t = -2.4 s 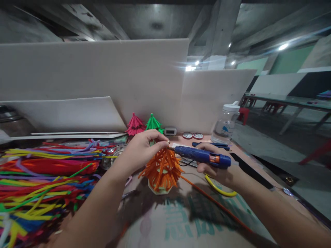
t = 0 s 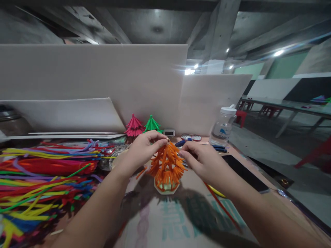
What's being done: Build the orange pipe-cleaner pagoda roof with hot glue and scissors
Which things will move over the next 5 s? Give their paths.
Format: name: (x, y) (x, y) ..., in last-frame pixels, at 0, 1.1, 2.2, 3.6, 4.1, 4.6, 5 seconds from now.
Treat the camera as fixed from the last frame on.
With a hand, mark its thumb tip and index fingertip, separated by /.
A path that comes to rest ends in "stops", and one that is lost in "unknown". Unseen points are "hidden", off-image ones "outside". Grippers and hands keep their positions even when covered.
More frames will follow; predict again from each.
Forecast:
long orange pipe cleaner: (213, 194) (199, 200) (192, 202) (194, 204) (192, 202) (187, 198) (186, 198)
left hand: (167, 140)/(167, 142) (168, 141)/(169, 143) (170, 144)/(170, 144) (171, 146)/(170, 144) (171, 146)/(170, 144) (169, 144)/(171, 143) (165, 136)/(164, 145)
right hand: (180, 152)/(184, 161) (175, 158)/(181, 167) (173, 159)/(177, 168) (174, 170)/(178, 171) (174, 170)/(178, 173) (173, 170)/(177, 174) (182, 160)/(184, 165)

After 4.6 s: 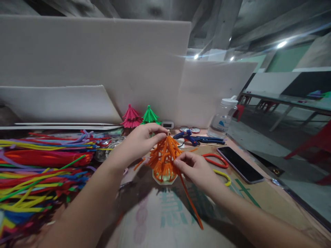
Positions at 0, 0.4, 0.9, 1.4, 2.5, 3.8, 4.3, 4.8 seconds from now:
long orange pipe cleaner: (186, 188) (184, 188) (184, 188) (185, 185) (182, 189) (180, 189) (180, 188) (177, 188)
left hand: (167, 134)/(169, 134) (164, 126)/(162, 136) (157, 122)/(154, 133) (167, 135)/(167, 133) (170, 136)/(168, 135) (162, 127)/(161, 132) (169, 135)/(167, 131) (170, 142)/(167, 137)
right hand: (171, 162)/(176, 165) (181, 151)/(183, 156) (181, 136)/(177, 138) (181, 142)/(169, 140) (174, 162)/(175, 171) (178, 159)/(180, 167) (173, 163)/(173, 169) (172, 165)/(173, 169)

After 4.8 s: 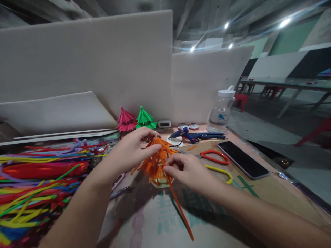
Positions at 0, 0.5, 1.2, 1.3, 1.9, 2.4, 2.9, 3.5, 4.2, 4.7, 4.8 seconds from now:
long orange pipe cleaner: (173, 192) (178, 195) (186, 192) (185, 193) (180, 187) (179, 186) (160, 196) stops
scissors with red and yellow handles: (211, 163) (211, 163) (211, 163) (211, 163) (211, 163) (211, 163) (206, 166) (214, 156) (212, 159) (209, 163) (208, 166)
left hand: (161, 145)/(158, 140) (160, 145)/(158, 140) (161, 145)/(160, 139) (161, 145)/(160, 138) (159, 139)/(158, 138) (159, 139)/(158, 139) (150, 131)/(154, 133) (133, 155)/(137, 152) (134, 155)/(137, 150) (129, 151)/(135, 148) (129, 150)/(136, 149)
right hand: (166, 169)/(167, 173) (168, 168)/(169, 172) (167, 167)/(172, 171) (167, 166)/(171, 171) (166, 166)/(170, 170) (167, 165)/(172, 171) (207, 167)/(197, 159) (212, 163)/(206, 156) unknown

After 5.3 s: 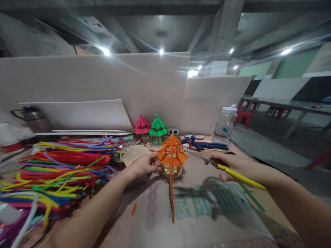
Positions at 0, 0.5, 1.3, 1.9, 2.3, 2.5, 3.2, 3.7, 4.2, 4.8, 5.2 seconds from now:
long orange pipe cleaner: (172, 187) (173, 185) (176, 184) (176, 185) (175, 187) (175, 187) (161, 220) stops
scissors with red and yellow handles: (219, 166) (221, 174) (222, 169) (219, 171) (218, 171) (218, 171) (212, 173) (216, 158) (212, 160) (208, 163) (208, 163)
left hand: (162, 170)/(159, 167) (168, 167)/(168, 159) (168, 163)/(167, 160) (169, 163)/(169, 159) (169, 164)/(168, 159) (168, 164)/(168, 160) (168, 165)/(167, 160) (164, 169)/(165, 165) (173, 132)/(172, 132) (177, 132)/(177, 134) (175, 136)/(177, 136)
right hand: (213, 177)/(208, 168) (216, 186)/(214, 176) (218, 179)/(213, 171) (213, 182)/(209, 174) (212, 182)/(207, 174) (211, 181)/(208, 175) (201, 180)/(210, 177) (208, 160)/(209, 157) unknown

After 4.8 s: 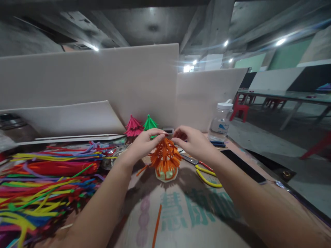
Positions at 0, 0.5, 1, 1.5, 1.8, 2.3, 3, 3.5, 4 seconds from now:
left hand: (167, 135)/(168, 136) (165, 139)/(167, 139) (166, 139)/(167, 139) (166, 141)/(166, 138) (164, 139)/(164, 138) (164, 138)/(165, 138) (165, 139)/(165, 140) (165, 151)/(167, 136) (166, 153)/(169, 136)
right hand: (173, 139)/(173, 140) (169, 141)/(169, 142) (171, 142)/(169, 142) (176, 135)/(176, 137) (184, 126)/(186, 130) (179, 132)/(178, 136) (177, 135)/(177, 139) (175, 138)/(175, 141) (170, 146)/(171, 145)

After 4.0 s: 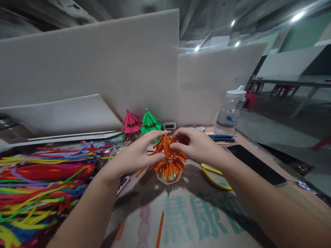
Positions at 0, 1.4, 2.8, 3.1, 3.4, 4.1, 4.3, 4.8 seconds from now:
left hand: (166, 155)/(169, 133) (166, 152)/(169, 132) (165, 138)/(164, 139) (165, 145)/(166, 137) (166, 146)/(166, 137) (165, 139)/(165, 140) stops
right hand: (171, 145)/(172, 144) (170, 144)/(171, 148) (168, 148)/(169, 150) stops

